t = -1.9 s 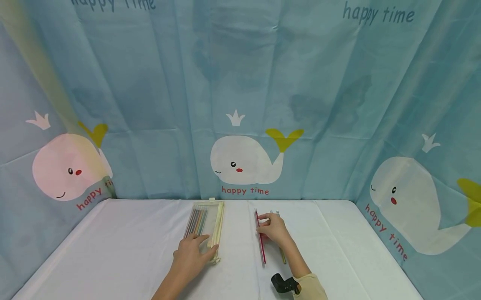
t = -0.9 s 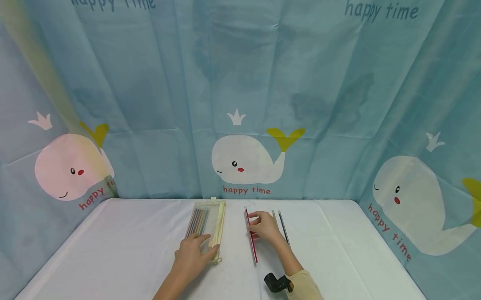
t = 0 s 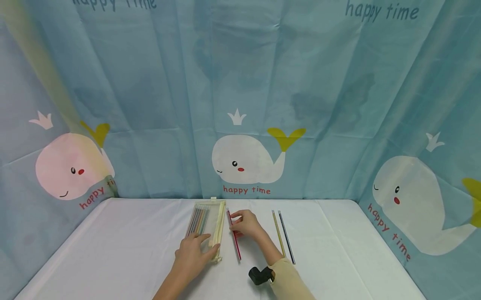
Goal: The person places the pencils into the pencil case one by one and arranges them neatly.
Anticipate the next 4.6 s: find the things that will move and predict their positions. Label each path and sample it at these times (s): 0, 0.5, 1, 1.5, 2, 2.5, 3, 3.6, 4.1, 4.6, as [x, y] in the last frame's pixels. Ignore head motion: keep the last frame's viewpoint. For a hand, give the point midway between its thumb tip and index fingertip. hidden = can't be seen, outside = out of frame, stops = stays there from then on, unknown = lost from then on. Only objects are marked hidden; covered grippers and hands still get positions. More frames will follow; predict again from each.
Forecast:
red pencil: [234, 236] [226, 235] [220, 236] hidden hidden hidden hidden hidden hidden hidden
right hand: [225, 226] [216, 224] [213, 221] [210, 221] [214, 221] [229, 220] [240, 218] [250, 214] [257, 214] [265, 214]

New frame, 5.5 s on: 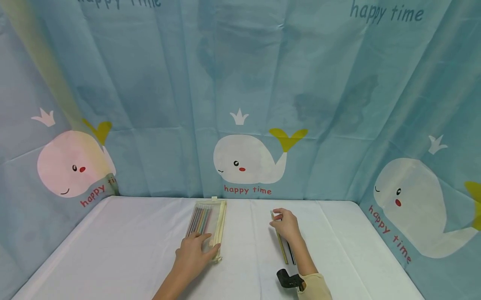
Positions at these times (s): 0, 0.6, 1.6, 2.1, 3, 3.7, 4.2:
yellow pencil: [279, 237] [276, 238] [269, 240] [268, 238] [257, 238] [250, 235] [240, 233]
right hand: [268, 219] [265, 228] [263, 231] [261, 227] [251, 226] [242, 223] [233, 220]

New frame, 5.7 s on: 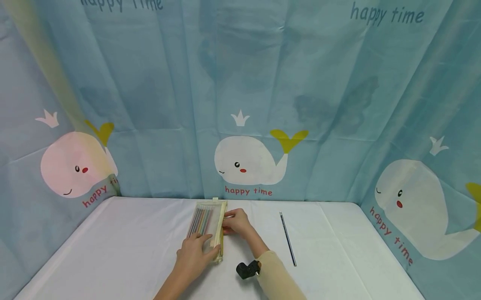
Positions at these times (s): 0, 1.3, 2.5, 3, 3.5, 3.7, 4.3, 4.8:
right hand: [215, 222] [218, 221] [250, 218] [259, 216] [268, 214] [273, 213] [280, 219] [279, 228]

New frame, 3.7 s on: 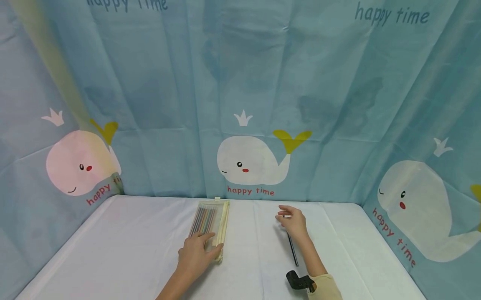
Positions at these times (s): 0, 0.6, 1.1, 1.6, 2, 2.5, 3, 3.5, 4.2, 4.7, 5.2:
dark blue pencil: [290, 240] [290, 240] [290, 239] [288, 239] [287, 240] [285, 239] [281, 235] [275, 234] [264, 236] [256, 234] [248, 234]
right hand: [275, 213] [282, 219] [281, 228] [282, 228] [281, 228] [279, 226] [276, 220] [270, 218] [258, 219] [251, 219] [241, 218]

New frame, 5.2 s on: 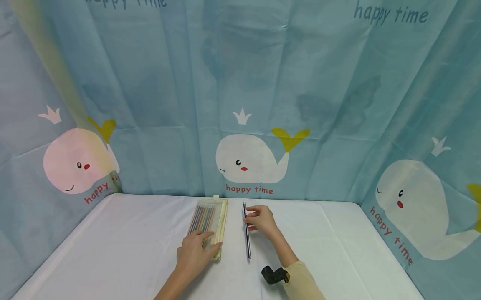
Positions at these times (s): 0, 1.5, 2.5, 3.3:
dark blue pencil: [247, 232] [227, 232] hidden hidden
right hand: [240, 217] [219, 220] stops

